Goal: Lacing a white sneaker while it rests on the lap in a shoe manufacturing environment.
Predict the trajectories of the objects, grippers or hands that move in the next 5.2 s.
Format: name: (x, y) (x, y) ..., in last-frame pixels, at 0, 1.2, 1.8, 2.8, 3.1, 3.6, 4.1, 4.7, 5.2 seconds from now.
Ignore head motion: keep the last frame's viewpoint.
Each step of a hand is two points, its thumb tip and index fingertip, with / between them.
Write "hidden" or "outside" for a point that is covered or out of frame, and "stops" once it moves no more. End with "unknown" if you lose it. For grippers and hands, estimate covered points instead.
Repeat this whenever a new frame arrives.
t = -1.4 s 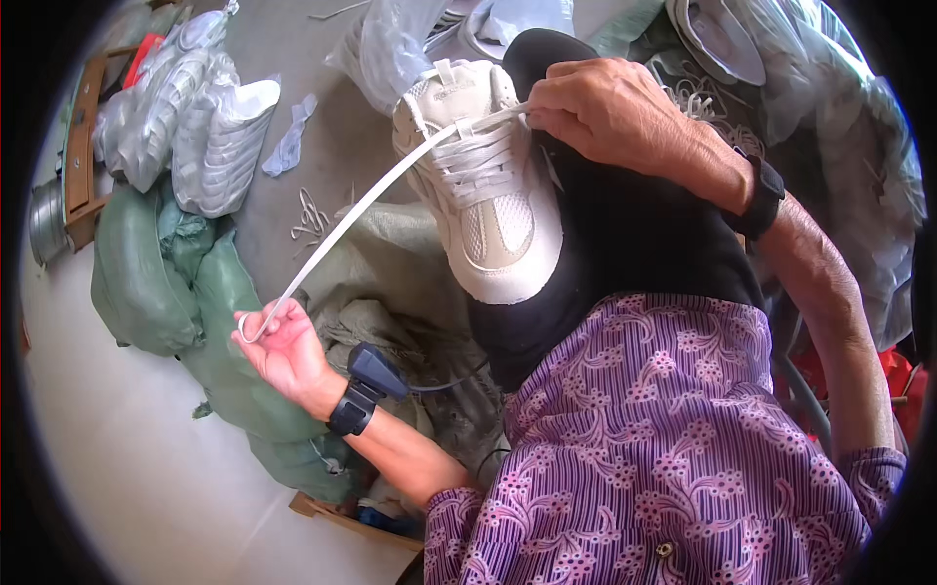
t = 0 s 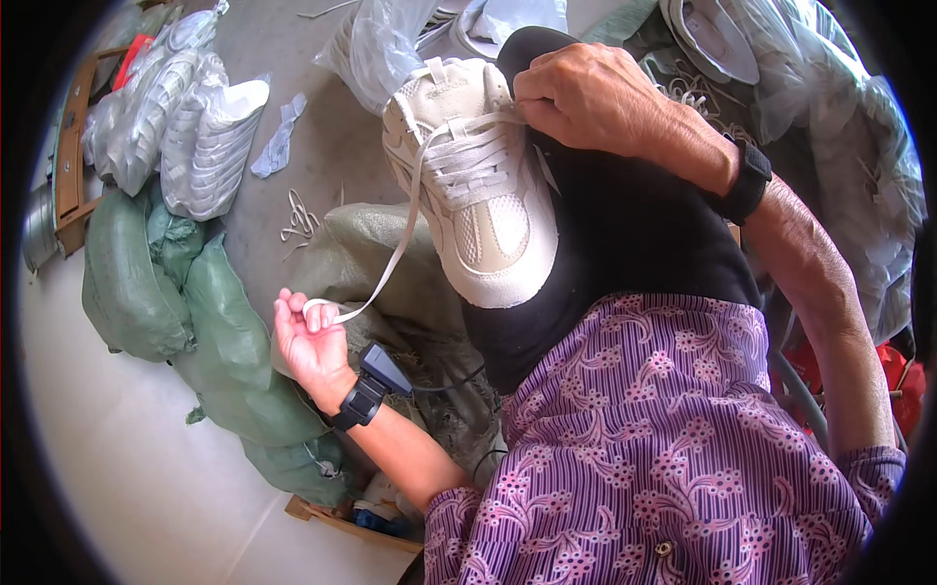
white sneaker: (471, 184) (474, 183) (475, 183) (473, 180) (473, 178) (477, 178) (470, 180) (461, 150) (461, 150)
white shoelace: (439, 137) (441, 140) (442, 136) (443, 133) (443, 134) (441, 135) (436, 140) (459, 132) (443, 136)
left hand: (273, 303)/(280, 291) (341, 251)/(352, 244) (364, 247)/(373, 242) (383, 250)/(392, 242) (382, 261)/(391, 255) (390, 256)/(399, 254) (402, 251)/(409, 248) (352, 251)/(370, 231) (296, 288)/(310, 267)
right hand: (534, 101)/(545, 101) (532, 94)/(550, 95) (524, 87)/(532, 93) (528, 97)/(543, 99) (527, 99)/(542, 104) (526, 106)/(541, 111) (515, 109)/(523, 108) (385, 260)/(372, 239) (458, 231)/(449, 224)

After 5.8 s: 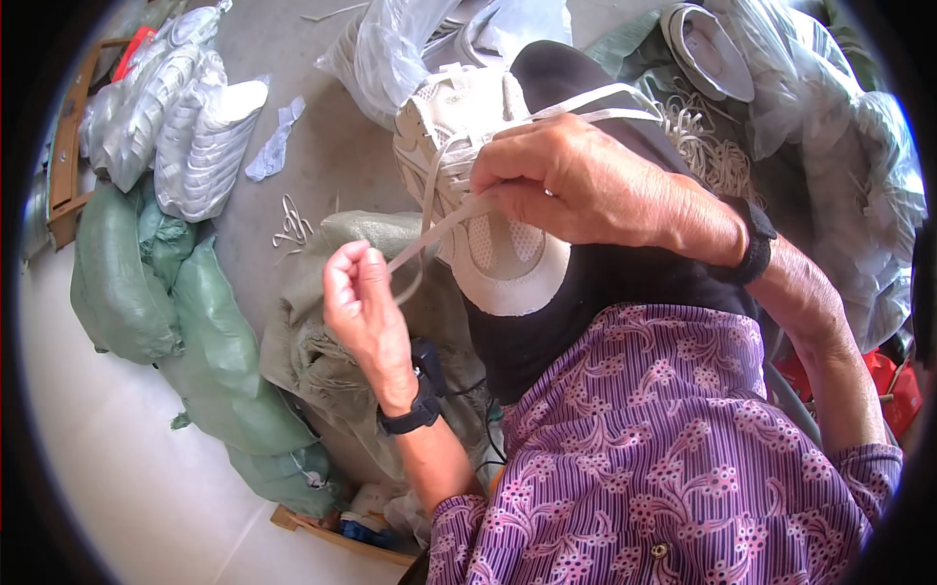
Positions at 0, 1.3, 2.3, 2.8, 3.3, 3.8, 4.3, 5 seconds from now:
white shoelace: (454, 149) (461, 144) (467, 142) (469, 144) (472, 145) (483, 141) stops
left hand: (366, 250)/(365, 243) (468, 216)/(468, 208) (405, 164)/(415, 171) (412, 160)/(424, 163) (418, 162)/(429, 166) (423, 155)/(433, 159) stops
right hand: (497, 198)/(488, 191) (499, 219)/(490, 206) (496, 213)/(501, 207) (497, 216)/(499, 204) (522, 225)/(496, 205) (557, 245)/(508, 207) (549, 245)/(511, 213) (550, 250)/(504, 213)

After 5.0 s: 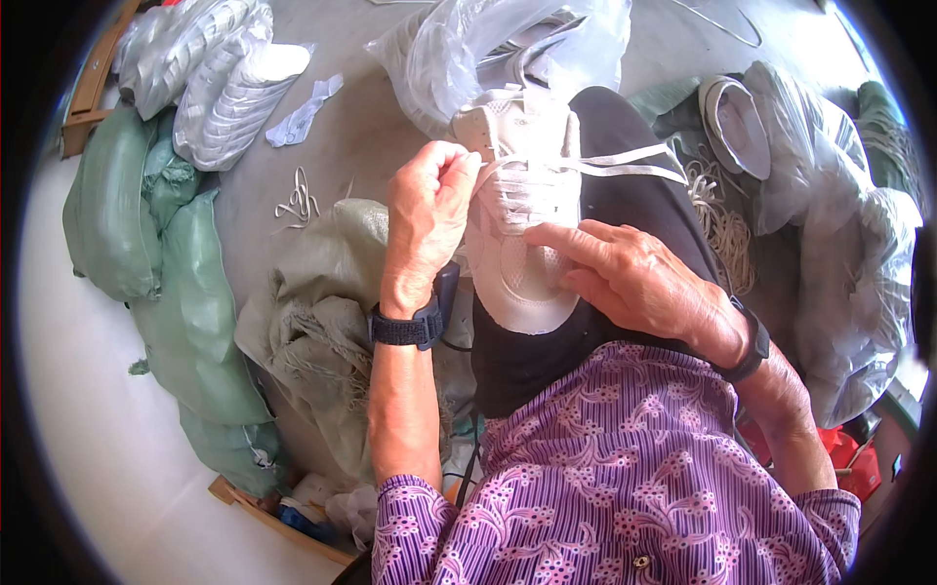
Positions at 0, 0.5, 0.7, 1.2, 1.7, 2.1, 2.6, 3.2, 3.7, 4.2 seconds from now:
white shoelace: (524, 165) (532, 164) (529, 173) (533, 194) (525, 159) (480, 157) (540, 153) (543, 171) (542, 168) (576, 158)
left hand: (473, 156)/(468, 168) (493, 149)/(484, 157) (470, 156)/(479, 175) (481, 161)/(488, 176) (353, 177)/(376, 160) (272, 198)/(280, 155) (430, 152)/(451, 144) (549, 144)/(546, 151) (515, 148)/(509, 145) (544, 157)/(538, 156)
right hand: (570, 277)/(539, 234) (587, 264)/(555, 230) (547, 125)/(528, 108) (502, 145)/(496, 149) (652, 94)/(648, 86) (524, 137)/(517, 125) (691, 90)/(690, 82) (566, 166)/(570, 162) (567, 147)/(565, 147) (594, 70)/(575, 98)

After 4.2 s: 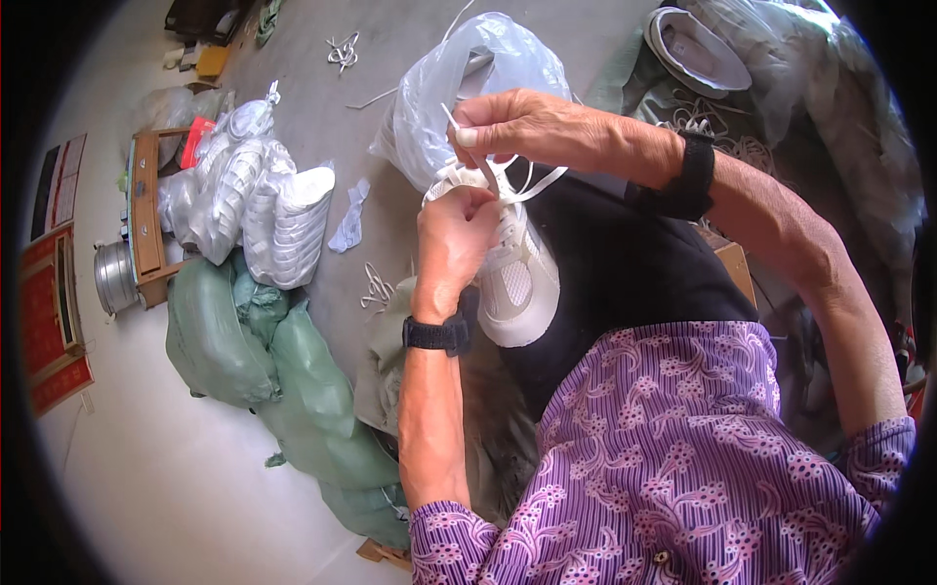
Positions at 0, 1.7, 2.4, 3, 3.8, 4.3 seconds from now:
white sneaker: (507, 252) (494, 249) (486, 254) (491, 253) stops
white shoelace: (508, 196) (493, 205) (480, 215) (475, 219) (470, 213) (479, 210)
left hand: (497, 203)/(496, 202) (339, 227)/(352, 216) (305, 316)/(315, 305) (293, 350)/(296, 337) (375, 244)/(393, 236) (468, 232)/(458, 223)
right hand: (453, 137)/(466, 159) (728, 116)/(723, 117) (670, 63)/(659, 61) (526, 174)/(538, 174) (522, 169)/(531, 166) (522, 169)/(532, 165)

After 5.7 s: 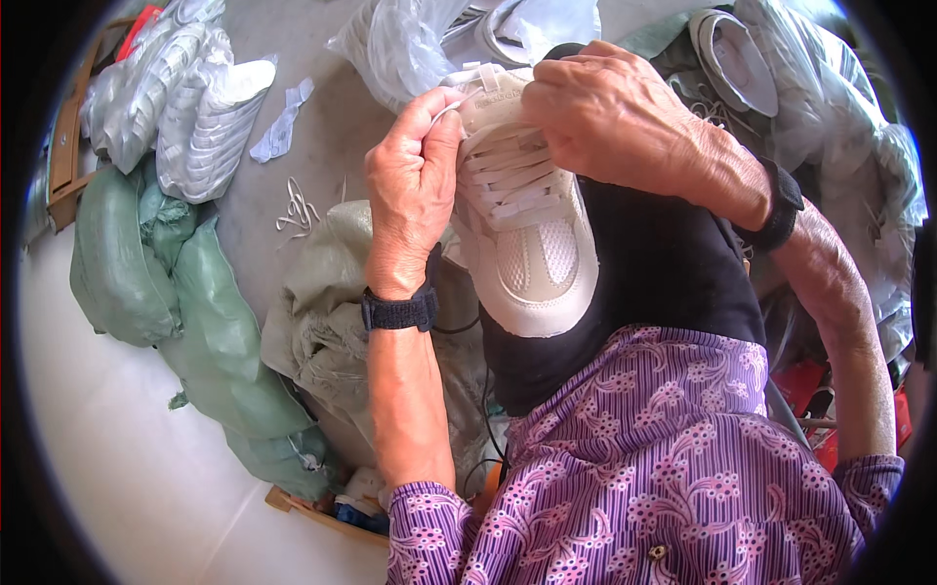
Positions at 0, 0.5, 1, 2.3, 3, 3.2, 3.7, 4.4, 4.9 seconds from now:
white shoelace: (501, 146) (497, 136) (498, 138) (498, 139) (508, 169) (514, 179) (500, 139) (501, 136) (509, 138)
left hand: (452, 112)/(457, 97) (416, 118)/(439, 108) (404, 133)/(417, 129) (428, 134)/(441, 169) (439, 146)/(451, 174) (441, 150)/(451, 172) (380, 152)/(391, 123) (393, 140)/(368, 104) (404, 155)/(430, 187)
right hand: (555, 125)/(553, 110) (581, 96)/(576, 89) (578, 112)/(590, 110) (551, 85)/(555, 76) (471, 128)/(468, 131) (478, 131)/(475, 132) (594, 71)/(593, 68) (636, 53)/(633, 56) (655, 54)/(660, 51)

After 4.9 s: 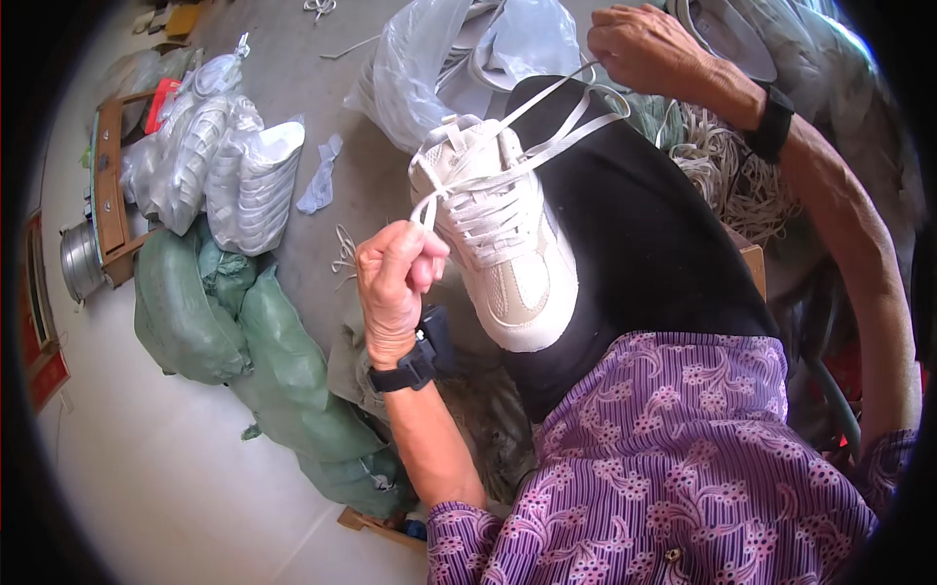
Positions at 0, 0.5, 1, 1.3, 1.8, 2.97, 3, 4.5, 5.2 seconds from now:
white shoelace: (488, 183) (483, 180) (502, 180) (499, 197) (501, 178) (461, 169) (461, 170) (473, 208) (465, 195)
left hand: (400, 218)/(429, 238) (404, 180)/(428, 206) (482, 154)/(483, 152) (496, 152)/(507, 156) (481, 170)/(468, 163) (183, 208)/(183, 200) (178, 212)/(176, 202) (422, 209)/(421, 215) (409, 200)/(411, 210)
right hand: (613, 60)/(618, 55) (628, 34)/(628, 29) (526, 150)/(533, 143) (521, 156)/(518, 149) (528, 156)/(533, 147) (527, 167)/(514, 139) (529, 167)/(514, 139) (459, 169)/(440, 163) (484, 112)/(486, 108)

